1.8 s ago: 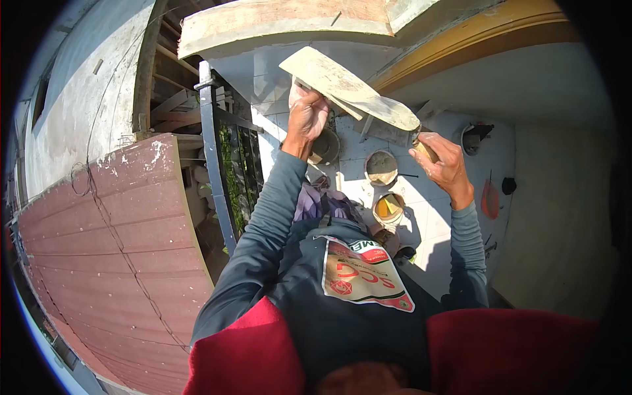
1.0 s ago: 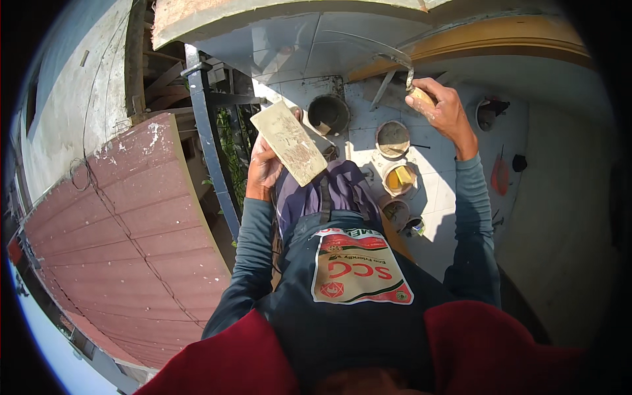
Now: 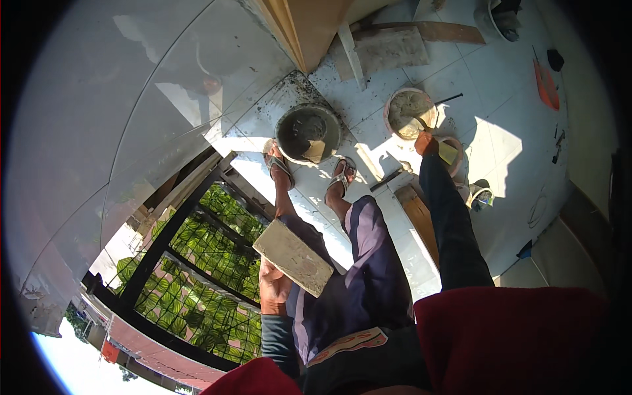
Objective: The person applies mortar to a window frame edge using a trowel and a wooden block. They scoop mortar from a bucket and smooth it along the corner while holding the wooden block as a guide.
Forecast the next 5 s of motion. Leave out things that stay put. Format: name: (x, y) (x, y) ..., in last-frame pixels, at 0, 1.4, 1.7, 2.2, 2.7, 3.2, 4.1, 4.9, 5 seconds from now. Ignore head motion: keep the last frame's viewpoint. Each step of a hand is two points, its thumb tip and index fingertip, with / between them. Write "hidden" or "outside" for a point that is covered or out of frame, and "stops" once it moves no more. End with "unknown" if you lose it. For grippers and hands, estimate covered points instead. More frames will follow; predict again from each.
metal trowel with wooden handle: (415, 120) (441, 203) (411, 332) (59, 350) hidden hidden hidden hidden hidden
rectangular wooden float block: (293, 257) (417, 222) outside (117, 367) (105, 259) (53, 288) (99, 282) (90, 318) (90, 296)
left hand: (283, 270)/(274, 240) (398, 222)/(428, 171) (191, 391)/(191, 391) (124, 372)/(96, 358) (121, 283)/(96, 251) (54, 308)/(64, 291) (116, 296)/(95, 285) (96, 326)/(88, 314) (93, 305)/(90, 295)
right hand: (417, 138)/(421, 137) (442, 244)/(450, 231) (438, 327)/(456, 347) unknown

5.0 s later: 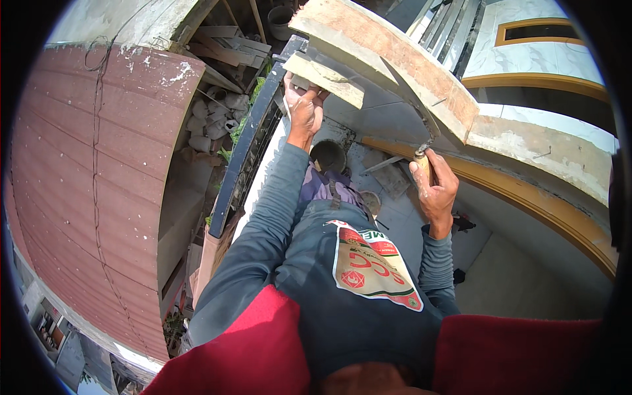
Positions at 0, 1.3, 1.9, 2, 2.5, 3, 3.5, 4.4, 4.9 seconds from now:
metal trowel with wooden handle: (421, 111) (465, 160) (467, 169) (466, 170) (473, 179) (477, 186) (479, 190) (482, 198) (455, 209)
rectangular wooden float block: (323, 80) (373, 110) (383, 108) (376, 113) (405, 109) (423, 118) (420, 129) (431, 128) (423, 135)
left hand: (319, 82)/(297, 63) (370, 114)/(345, 88) (379, 117)/(352, 83) (372, 124)/(354, 94) (404, 120)/(375, 85) (423, 122)/(401, 96) (418, 136)/(402, 112) (429, 134)/(408, 107) (415, 139)/(418, 103)
right hand: (413, 166)/(426, 151) (447, 204)/(456, 192) (451, 211)/(459, 200) (450, 212)/(458, 201) (455, 217)/(463, 207) (459, 224)/(466, 215) (459, 228)/(467, 216) (460, 231)/(468, 221) (453, 241)/(466, 233)

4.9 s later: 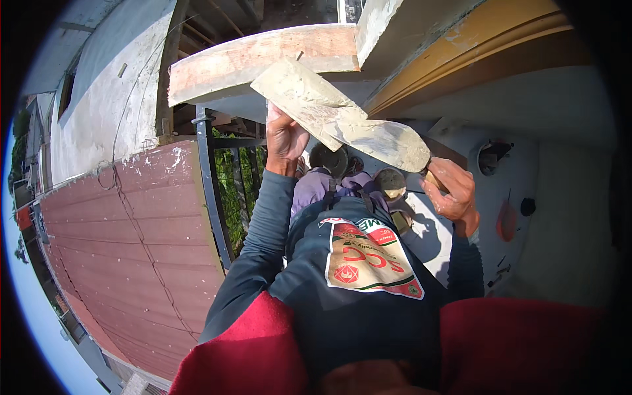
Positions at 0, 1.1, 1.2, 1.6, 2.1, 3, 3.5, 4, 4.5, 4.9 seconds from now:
metal trowel with wooden handle: (399, 145) (430, 76) (424, 39) (382, 27) (399, 27) (405, 34) (366, 65) (342, 58) (368, 67) (354, 75)
rectangular wooden float block: (308, 102) (268, 126) (254, 132) (225, 156) (224, 154) (227, 152) (220, 162) (219, 154) (220, 158) (220, 173)
left hand: (295, 113)/(285, 80) (244, 124)/(269, 97) (232, 129)/(254, 107) (201, 156)/(225, 136) (203, 154)/(225, 133) (204, 152)/(228, 131) (199, 161)/(220, 140) (194, 155)/(219, 133) (196, 157)/(222, 138) (198, 172)/(220, 152)
right hand: (424, 181)/(430, 165) (364, 123)/(380, 107) (370, 92)/(371, 71) (347, 79)/(329, 62) (364, 97)/(356, 74) (370, 99)/(359, 76) (345, 101)/(331, 89) (316, 114)/(301, 96) (353, 104)/(338, 96) (353, 104)/(339, 98)

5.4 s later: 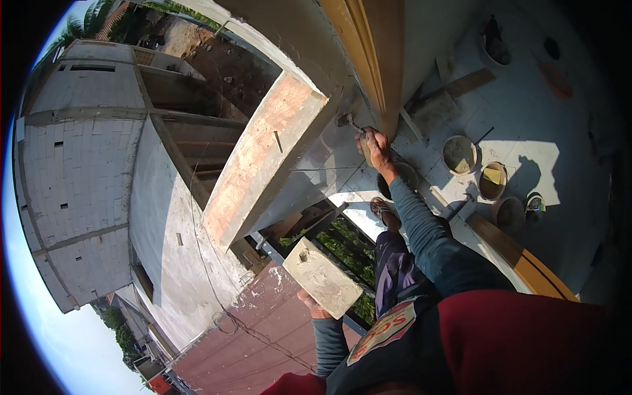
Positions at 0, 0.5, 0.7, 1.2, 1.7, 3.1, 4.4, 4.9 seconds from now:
metal trowel with wooden handle: (347, 115) (351, 153) (338, 127) (289, 85) (107, 135) (366, 119) (333, 73) (355, 155)
rectangular wooden float block: (322, 277) (310, 277) (299, 281) (285, 278) (283, 269) (300, 260) (291, 262) (297, 239)
left hand: (299, 286)/(311, 260) (289, 292)/(298, 259) (282, 299)/(285, 264) (270, 295)/(268, 262) (269, 284)/(267, 252) (287, 275)/(285, 249) (279, 277)/(279, 249) (279, 253)/(279, 222)
right hand: (367, 131)/(358, 138) (368, 176)/(351, 186) (351, 152)/(335, 161) (302, 115)/(269, 132) (212, 196)/(177, 233) (427, 113)/(419, 143) (353, 120)/(338, 124) (378, 214)/(377, 207)

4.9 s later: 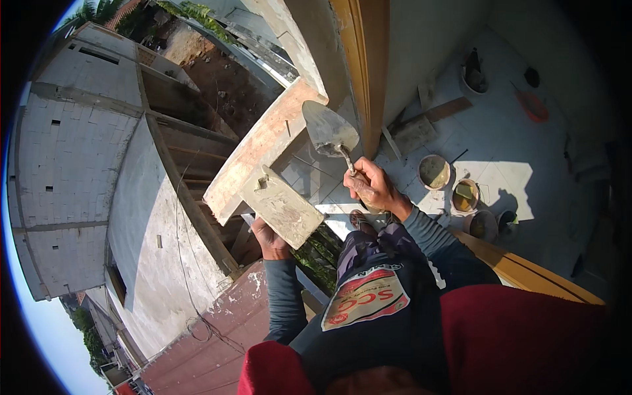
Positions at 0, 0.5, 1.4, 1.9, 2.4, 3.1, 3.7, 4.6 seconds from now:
metal trowel with wooden handle: (334, 134) (373, 150) outside (264, 24) (294, 5) (274, 8) outside (318, 95)
rectangular wooden float block: (281, 206) (327, 165) (276, 231) (273, 233) (276, 231) (277, 228) (276, 234) (282, 254)
left hand: (265, 217)/(268, 191) (309, 166)/(310, 128) (254, 238)/(259, 212) (253, 242)/(257, 216) (257, 239)/(261, 214) (262, 237)/(264, 212) (257, 241)/(262, 218) (264, 261)/(272, 239)
right hand: (350, 179)/(350, 177) (413, 167)/(416, 158) (312, 35)/(297, 32) (296, 77)/(278, 88) (322, 48)/(304, 60) (312, 74)/(291, 83) (298, 22)/(278, 45) (329, 123)/(317, 132)

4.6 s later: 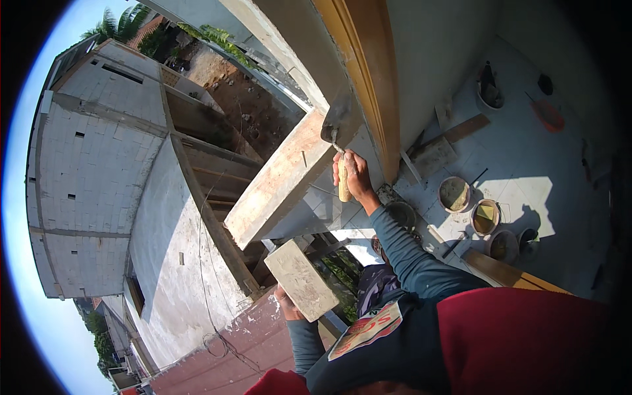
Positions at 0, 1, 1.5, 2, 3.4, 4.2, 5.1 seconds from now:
metal trowel with wooden handle: (336, 124) (342, 122) (351, 147) (357, 154) (393, 204) (417, 177) (372, 140)
rectangular wooden float block: (301, 280) (302, 280) (307, 287) (329, 262) (354, 205) (356, 187) (343, 196)
left hand: (283, 286)/(292, 266) (278, 284)/(293, 263) (285, 288)/(298, 271) (311, 266)/(320, 245) (340, 202)/(349, 189) (341, 191)/(331, 169) (319, 180)/(332, 156)
right hand: (347, 152)/(335, 161) (353, 151)/(342, 160) (366, 160)/(358, 169) (370, 164)/(365, 173) (436, 203)/(439, 223) (463, 194)/(460, 183) (399, 177)/(405, 170)

